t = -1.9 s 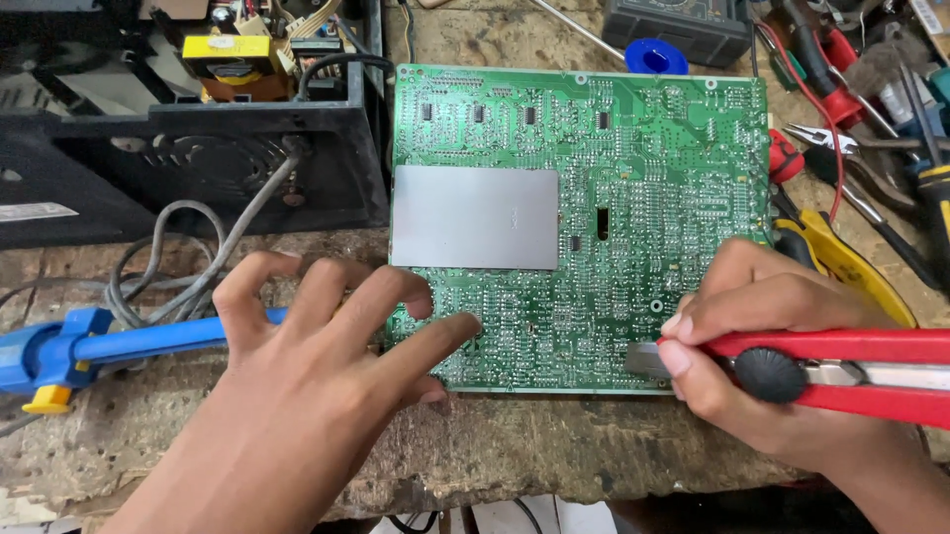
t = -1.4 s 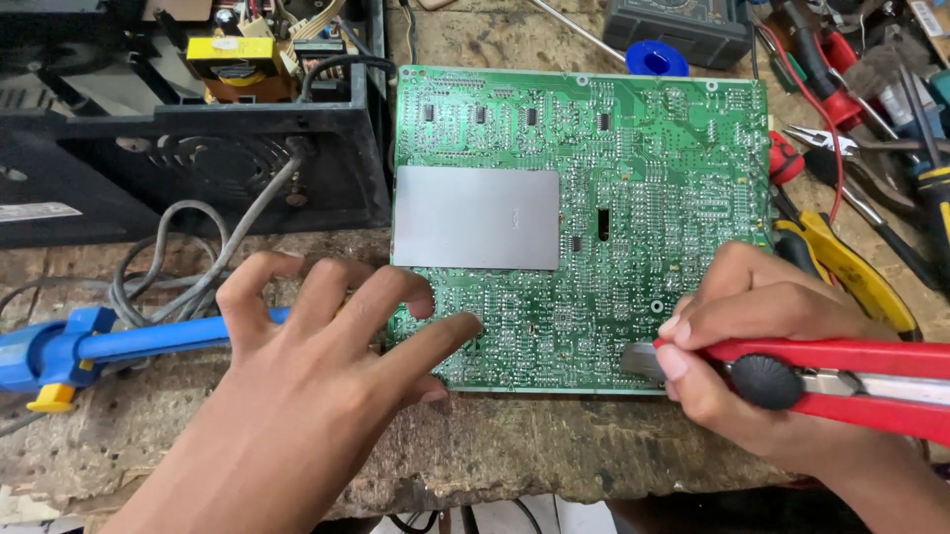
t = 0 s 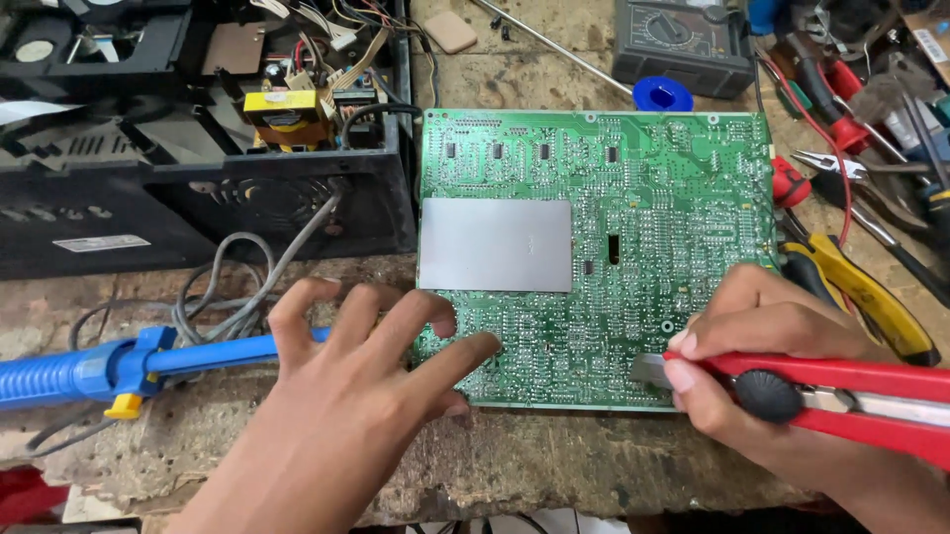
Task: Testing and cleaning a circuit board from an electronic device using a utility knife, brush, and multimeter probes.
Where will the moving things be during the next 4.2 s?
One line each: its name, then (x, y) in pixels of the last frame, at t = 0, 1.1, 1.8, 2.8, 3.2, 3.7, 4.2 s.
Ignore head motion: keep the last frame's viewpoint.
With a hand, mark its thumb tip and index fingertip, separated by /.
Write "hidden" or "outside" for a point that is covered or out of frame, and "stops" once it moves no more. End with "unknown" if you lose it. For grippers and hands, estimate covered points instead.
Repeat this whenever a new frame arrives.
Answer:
red utility knife: (834, 400) (830, 403) (895, 340) (726, 378) (723, 388) (732, 392) (725, 407)
left hand: (443, 392)/(474, 353) (451, 402)/(475, 356) (451, 411)/(474, 360) (441, 405)/(461, 365) (444, 408)/(463, 364) (439, 416)/(466, 364) (439, 415)/(463, 369)
right hand: (669, 364)/(682, 353) (665, 374)/(677, 358) (702, 326)/(726, 276) (593, 356)/(591, 335) (586, 364)/(594, 343) (595, 369)/(596, 351) (580, 389)/(592, 366)

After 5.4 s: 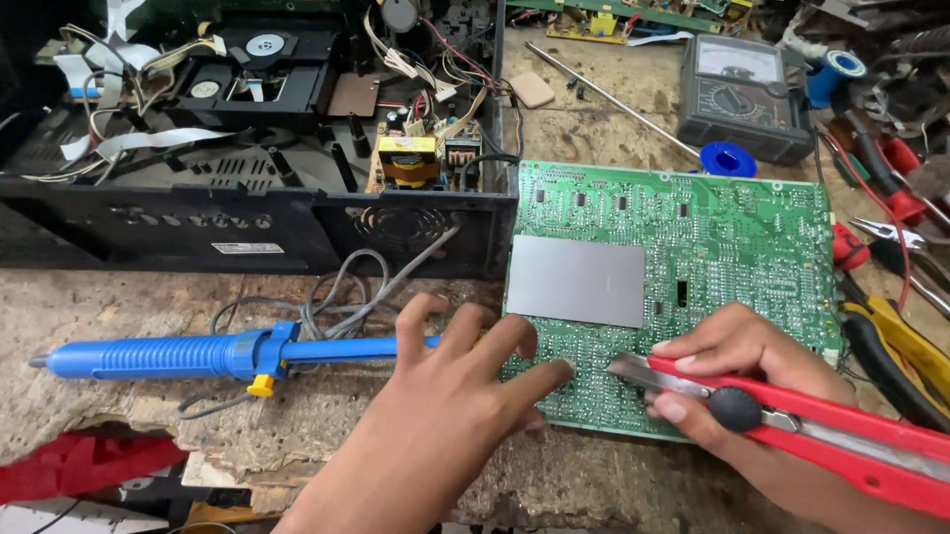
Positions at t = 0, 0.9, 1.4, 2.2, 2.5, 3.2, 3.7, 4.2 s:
red utility knife: (794, 424) (797, 430) (805, 431) (799, 438) (803, 440) (803, 444) (803, 440) outside
right hand: (665, 397)/(676, 374) (666, 407)/(685, 386) (672, 407)/(683, 383) (667, 408)/(682, 388) (670, 410)/(686, 390) (671, 405)/(689, 389) (670, 405)/(686, 385) (834, 372)/(834, 310)

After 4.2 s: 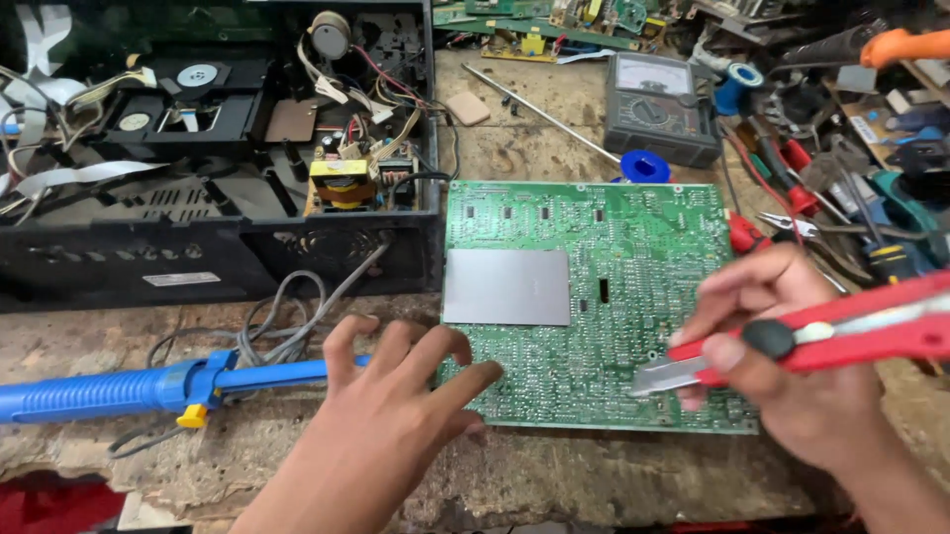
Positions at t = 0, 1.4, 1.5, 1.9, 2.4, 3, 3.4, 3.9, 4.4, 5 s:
red utility knife: (824, 329) (849, 316) stops
small black brush: (831, 277) hidden hidden hidden hidden (735, 244) (697, 318) (650, 367) (799, 276) (830, 304)
left hand: (476, 425)/(488, 378) (539, 426)/(512, 334) (533, 425)/(509, 334) (515, 427)/(512, 307) (512, 428)/(515, 312) (515, 425)/(509, 314) (521, 422)/(509, 311) (515, 427)/(506, 312) (523, 417)/(515, 312) (527, 416)/(524, 315)
right hand: (709, 351)/(713, 297) (891, 286)/(885, 256) (928, 269)/(879, 277) (849, 262)/(862, 279) (843, 280)/(857, 305) (759, 262)/(715, 269) (694, 318)/(665, 318) (641, 366)/(633, 402) (784, 270)/(767, 257) (808, 290)/(789, 286)

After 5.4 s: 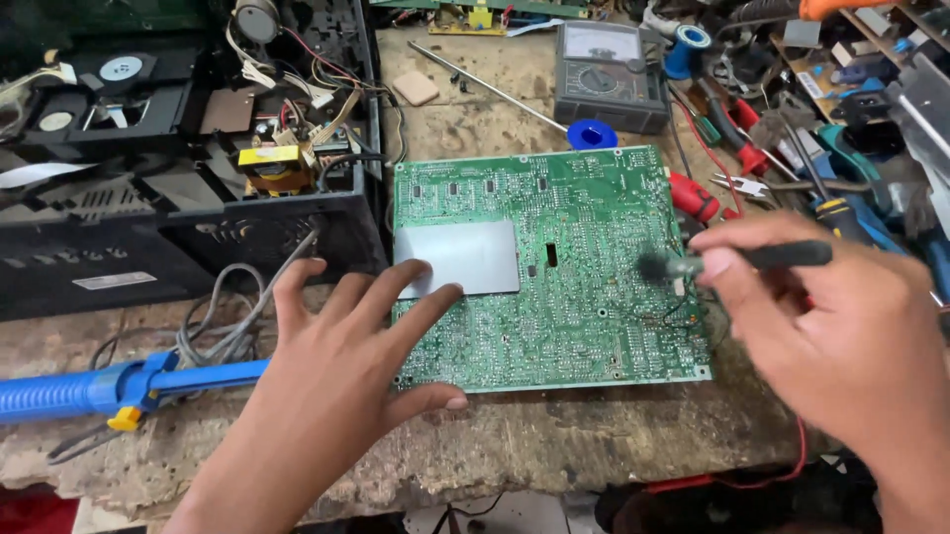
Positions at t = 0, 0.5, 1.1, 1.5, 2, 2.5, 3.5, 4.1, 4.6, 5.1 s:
small black brush: (735, 260) (637, 320) (723, 259) (717, 262) (591, 364) (603, 308) (780, 213) hidden hidden hidden
right hand: (716, 262)/(701, 247) (622, 333)/(603, 325) (682, 265)/(668, 258) (690, 258)/(679, 252) (558, 395)/(536, 374) (573, 328)/(550, 312) (809, 222)/(768, 221) (773, 217)/(780, 209) (806, 192)/(789, 213) (863, 131)/(844, 86)

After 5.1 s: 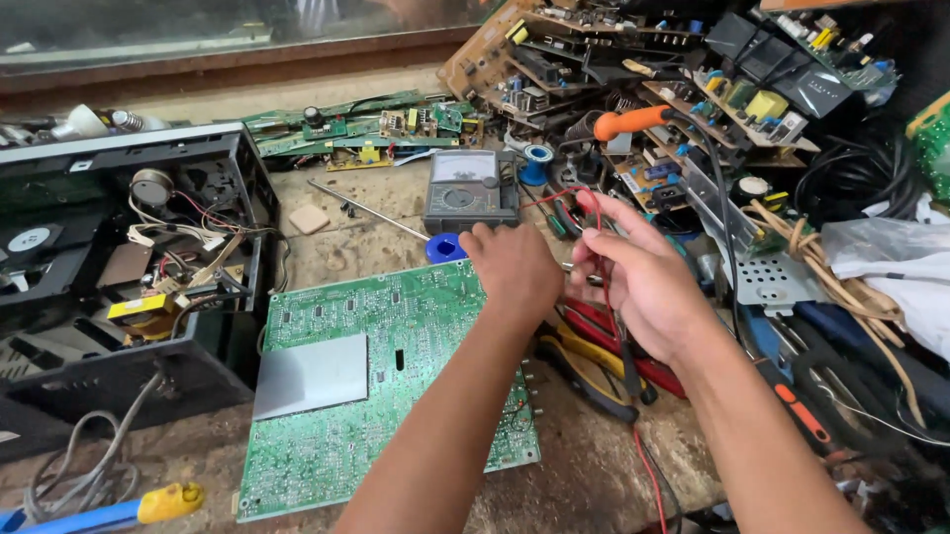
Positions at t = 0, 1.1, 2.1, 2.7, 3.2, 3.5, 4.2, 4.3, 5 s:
red multimeter probe: hidden (616, 416) (430, 269) (384, 425) (380, 440) stops
black multimeter probe: hidden hidden (365, 472) (391, 387) (370, 426) (365, 433) stops
left hand: (536, 262)/(532, 262) (563, 102)/(593, 114) (252, 392)/(262, 391) (220, 454)/(233, 443) (237, 458)/(242, 444) (234, 465)/(244, 450) (227, 467)/(238, 453) stops
right hand: (588, 239)/(576, 205) (654, 307)/(581, 336) (356, 482)/(380, 501) (370, 401)/(374, 395) (347, 440)/(348, 430) (342, 443)/(345, 432) stops

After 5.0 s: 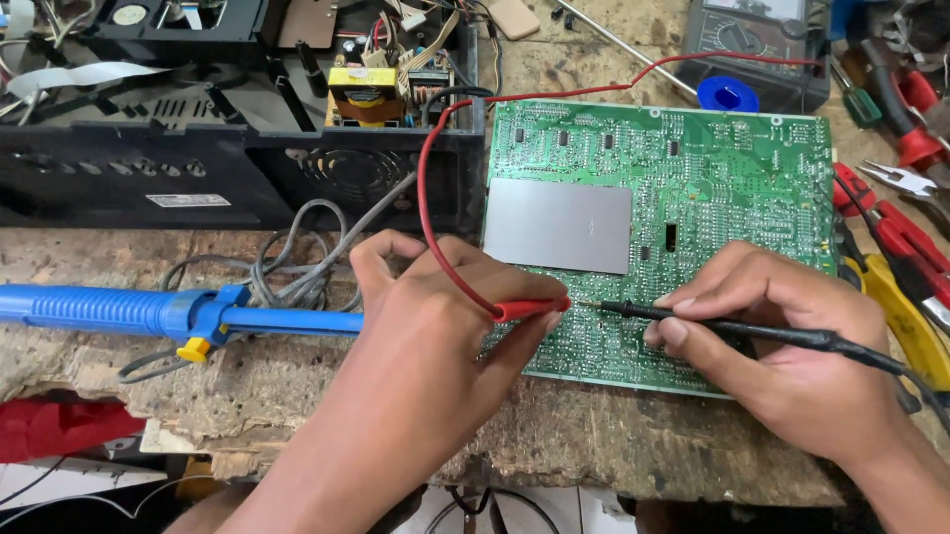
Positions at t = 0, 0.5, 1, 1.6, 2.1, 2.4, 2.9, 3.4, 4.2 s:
red multimeter probe: (531, 309) (531, 313) (533, 316) (533, 324) (551, 295) (545, 324) (537, 332) (532, 334) (511, 323)
black multimeter probe: (718, 325) (717, 324) (717, 328) (722, 338) (731, 339) (728, 346) (726, 341) (722, 344) (727, 334)
left hand: (551, 321)/(563, 308) (551, 323)/(562, 315) (546, 325)/(562, 320) (546, 334)/(564, 323) (567, 318)/(560, 312) (557, 332)/(566, 325) (548, 343)/(568, 332) (549, 343)/(564, 334) (536, 327)/(551, 323)
right hand: (665, 330)/(678, 319) (665, 332)/(678, 318) (662, 334)/(677, 323) (665, 343)/(682, 338) (673, 338)/(698, 348) (673, 337)/(696, 351) (670, 348)/(695, 347) (667, 349)/(696, 352) (671, 340)/(679, 332)

